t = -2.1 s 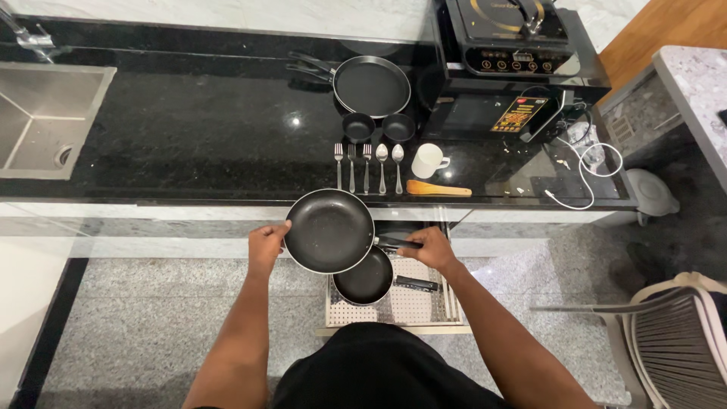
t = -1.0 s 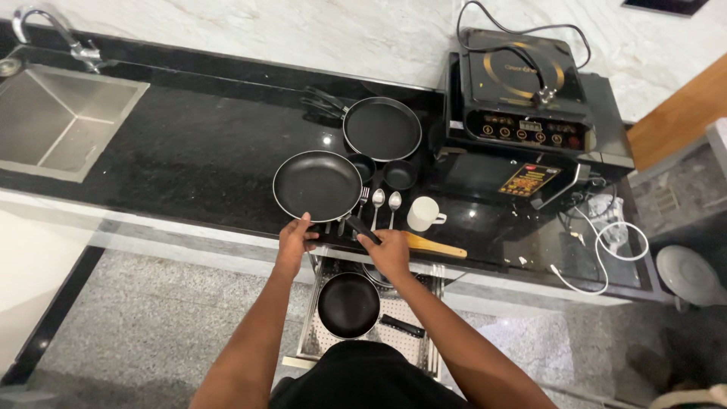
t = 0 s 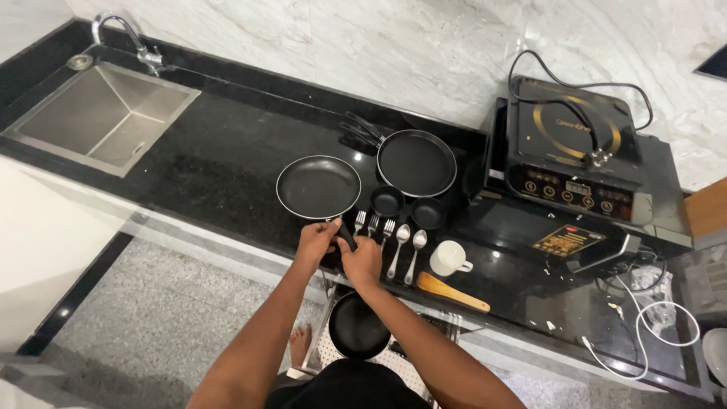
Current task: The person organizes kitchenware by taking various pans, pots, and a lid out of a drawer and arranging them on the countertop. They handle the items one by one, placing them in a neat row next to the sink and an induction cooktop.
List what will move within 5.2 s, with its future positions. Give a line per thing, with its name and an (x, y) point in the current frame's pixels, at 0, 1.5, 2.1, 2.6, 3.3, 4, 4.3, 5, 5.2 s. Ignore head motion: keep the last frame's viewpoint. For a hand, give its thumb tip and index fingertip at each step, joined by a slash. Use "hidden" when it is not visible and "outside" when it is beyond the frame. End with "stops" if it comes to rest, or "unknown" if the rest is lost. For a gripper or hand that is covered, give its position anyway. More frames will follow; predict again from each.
black frying pan with silver rim: (318, 187) (310, 141) (318, 143) stops
left hand: (337, 220)/(339, 231) (325, 183)/(327, 185) (304, 179)/(307, 176) (298, 170)/(291, 161) (299, 169)/(293, 155) (300, 166)/(298, 159) (299, 165)/(301, 162) (312, 175)/(316, 178) (315, 177)/(316, 171)
right hand: (339, 240)/(350, 254) (318, 187)/(325, 197) (334, 186)/(344, 191) (345, 184)/(360, 186) (355, 176)/(371, 177) (370, 179)/(378, 173) (374, 191)/(378, 174) (362, 189)/(361, 181) (361, 191)/(362, 180)

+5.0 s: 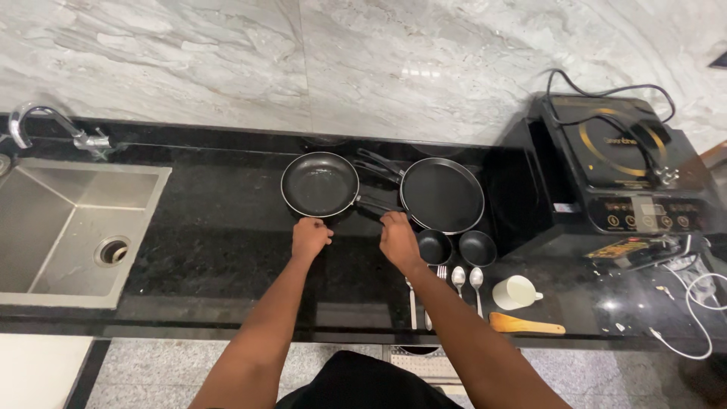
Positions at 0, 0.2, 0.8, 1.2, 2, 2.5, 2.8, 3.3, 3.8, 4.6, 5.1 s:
black frying pan with silver rim: (320, 184) (320, 184) (318, 185) (310, 181) (301, 202) stops
kitchen drawer with perforated metal basket: (429, 364) (429, 364) (429, 364) (429, 364) (429, 364) (429, 364) (429, 364) (429, 364) (429, 364) (429, 364) (441, 353)
left hand: (323, 228)/(327, 229) (326, 228)/(323, 221) (321, 225)/(313, 205) (317, 213)/(299, 192) (314, 232)/(297, 203) (329, 244)/(326, 218) (358, 250)/(360, 244) (430, 304)/(417, 310) (457, 388)/(446, 395) (417, 394)/(410, 360) (405, 392)/(401, 353)
right hand: (386, 229)/(382, 220) (385, 231)/(383, 219) (381, 220)/(382, 204) (362, 202)/(361, 183) (379, 219)/(379, 194) (382, 242)/(377, 219) (392, 262)/(386, 240) (450, 314)/(448, 312) (468, 385)/(466, 382) (449, 375)/(453, 344) (454, 376)/(456, 342)

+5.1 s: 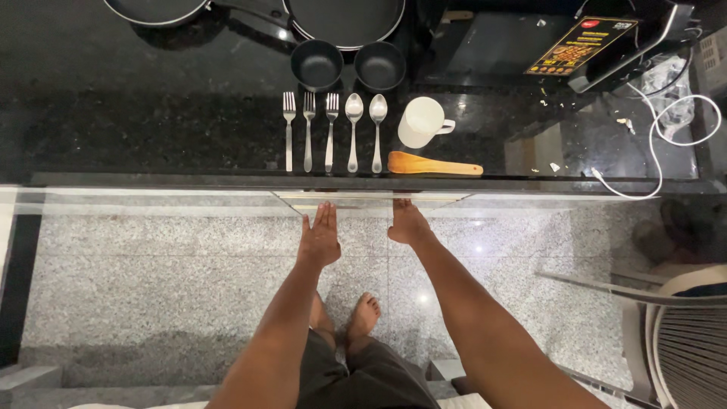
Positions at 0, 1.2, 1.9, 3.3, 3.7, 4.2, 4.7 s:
small black frying pan: hidden (337, 208) (337, 208) (337, 208) (335, 274) (333, 274) (334, 281)
kitchen drawer with perforated metal basket: (369, 201) (367, 223) (367, 241) (371, 281) (379, 283) stops
left hand: (333, 241)/(331, 204) (323, 262)/(323, 232) (315, 285)/(323, 275) (319, 347)/(316, 339) (323, 330)/(323, 326) (313, 326)/(310, 319) (304, 326)/(302, 325)
right hand: (392, 229)/(398, 196) (394, 279)/(403, 246) (408, 282)/(405, 279) (407, 336)/(412, 334) (402, 314)/(402, 300) (404, 316)/(407, 306) (392, 308)/(403, 302)

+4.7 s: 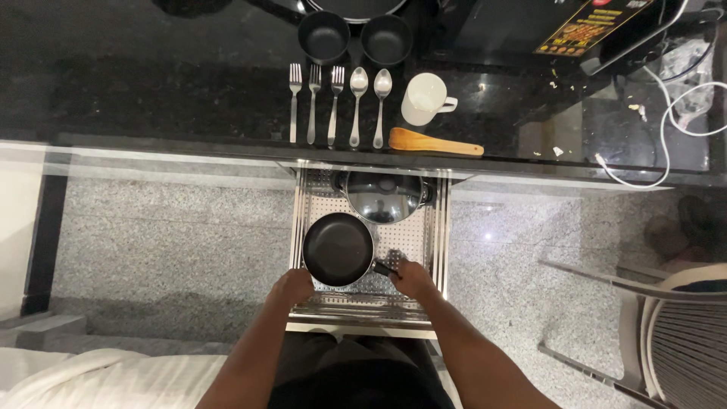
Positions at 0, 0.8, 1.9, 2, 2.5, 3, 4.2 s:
small black frying pan: (337, 249) (340, 250) (359, 203) (357, 206) (325, 184) (287, 100) (256, 12)
left hand: (308, 287)/(306, 287) (301, 272)/(299, 274) (304, 200)/(302, 213) (301, 202)/(301, 217) (265, 184)/(266, 200) (216, 128)/(216, 104) (176, 9)/outside
right hand: (391, 276)/(402, 272) (382, 270)/(403, 276) (436, 245)/(447, 248) (433, 246)/(446, 246) (410, 229)/(424, 218) (359, 155)/(381, 149) (283, 38)/(313, 44)

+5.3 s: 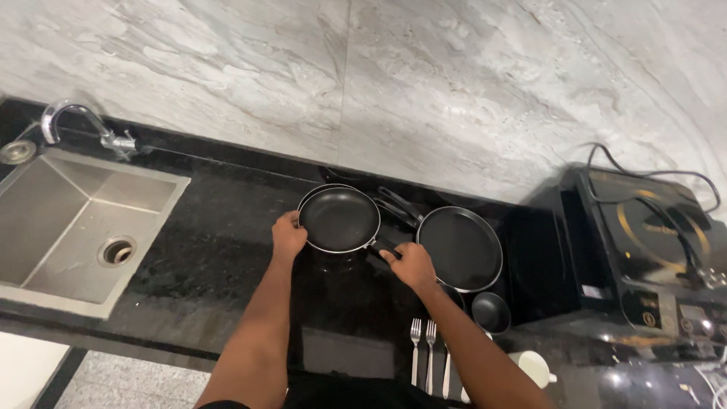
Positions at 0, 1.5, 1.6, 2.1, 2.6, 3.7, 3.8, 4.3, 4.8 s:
small black frying pan: (340, 218) (341, 212) (340, 212) (341, 212) (341, 223) (336, 241) stops
left hand: (299, 227)/(299, 213) (304, 227)/(300, 207) (304, 225)/(298, 206) (305, 230)/(298, 208) (317, 250)/(307, 236) (375, 331)/(378, 331) (388, 343)/(388, 346) outside outside
right hand: (382, 253)/(397, 257) (385, 250)/(390, 236) (386, 249)/(391, 237) (388, 254)/(392, 238) (389, 275)/(388, 255) (446, 395)/(441, 385) outside/(451, 404) outside outside

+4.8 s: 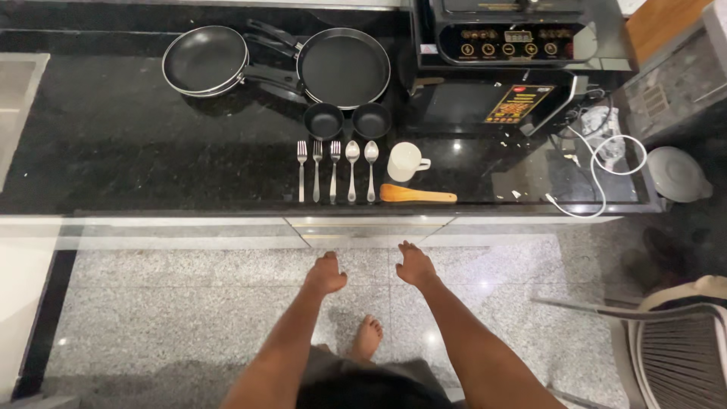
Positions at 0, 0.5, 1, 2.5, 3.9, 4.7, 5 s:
kitchen drawer with perforated metal basket: (369, 229) (369, 229) (369, 230) (368, 248) (366, 281) (365, 295) (365, 296)
left hand: (341, 276)/(328, 258) (337, 258)/(328, 230) (335, 258)/(329, 227) (319, 281)/(329, 266) (315, 337)/(325, 331) (317, 375)/(314, 363) (321, 376)/(314, 363)
right hand: (398, 266)/(400, 244) (398, 257)/(402, 228) (396, 260)/(402, 230) (398, 288)/(402, 282) (410, 333)/(406, 330) (412, 373)/(405, 367) (406, 371)/(413, 367)

